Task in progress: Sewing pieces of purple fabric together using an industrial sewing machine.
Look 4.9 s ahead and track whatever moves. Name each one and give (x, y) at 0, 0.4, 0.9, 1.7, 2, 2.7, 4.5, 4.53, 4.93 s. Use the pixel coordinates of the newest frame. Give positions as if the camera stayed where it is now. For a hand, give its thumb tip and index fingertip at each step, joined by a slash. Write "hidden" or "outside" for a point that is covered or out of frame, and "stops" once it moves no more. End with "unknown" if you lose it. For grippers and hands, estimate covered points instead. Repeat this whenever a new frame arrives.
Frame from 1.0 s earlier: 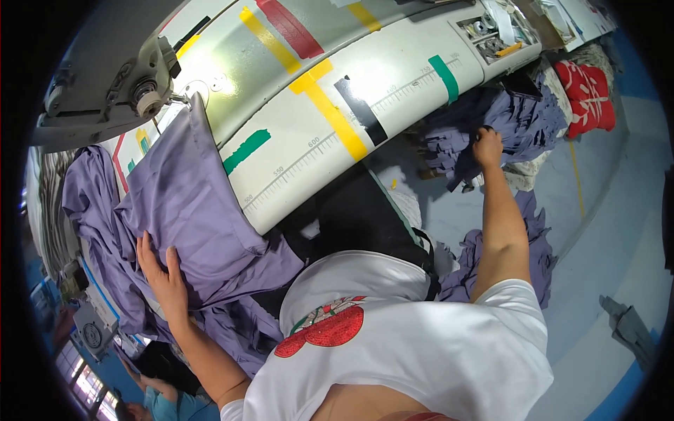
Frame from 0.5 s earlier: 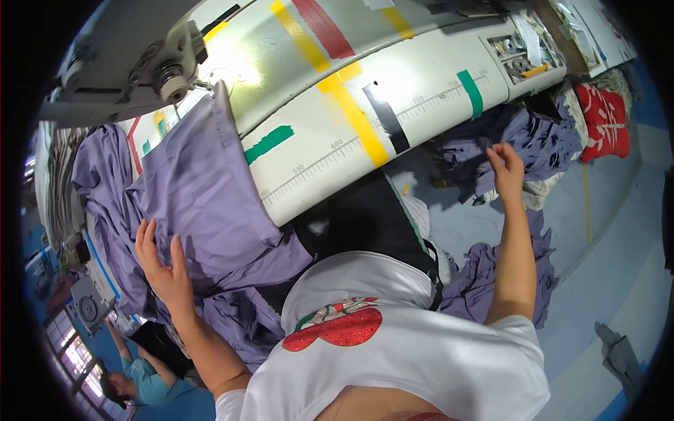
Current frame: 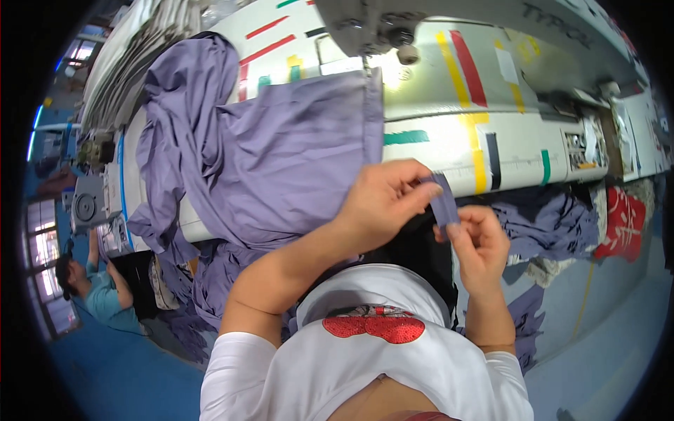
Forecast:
narrow purple fabric strip: (443, 202) (422, 153) (393, 125) (385, 139) (384, 139) (388, 140) (387, 131) (387, 132) (396, 147)
left hand: (437, 193)/(435, 190) (370, 123)/(373, 96) (365, 155)/(376, 96) (366, 167)/(372, 101) (367, 168)/(374, 102) (369, 172)/(377, 107) (369, 150)/(368, 88) (369, 151)/(369, 88) (362, 224)/(367, 201)
right hand: (451, 225)/(450, 222) (428, 187)/(420, 191) (402, 142)/(395, 146) (390, 171)/(389, 178) (390, 170)/(388, 178) (394, 186)/(393, 188) (395, 189)/(390, 176) (395, 190)/(390, 177) (406, 230)/(404, 215)

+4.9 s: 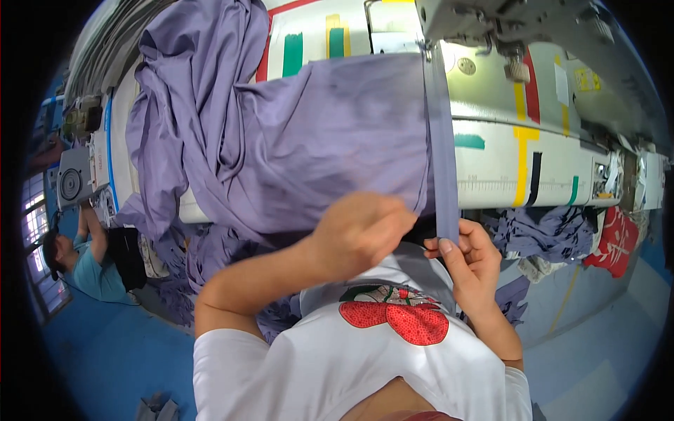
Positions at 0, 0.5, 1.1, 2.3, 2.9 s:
large purple fabric garment: (286, 147) (286, 154) (281, 156) (302, 187) (305, 181)
narrow purple fabric strip: (443, 149) (441, 177) (429, 191) stops
left hand: (396, 227)/(409, 208) (402, 217)/(395, 212) (380, 231)/(378, 230) (410, 291)/(409, 292) (315, 174)/(288, 131)
right hand: (443, 241)/(441, 223) (426, 285)/(423, 277) (421, 299)/(414, 299) (423, 291)/(423, 284) (411, 280)/(425, 292)

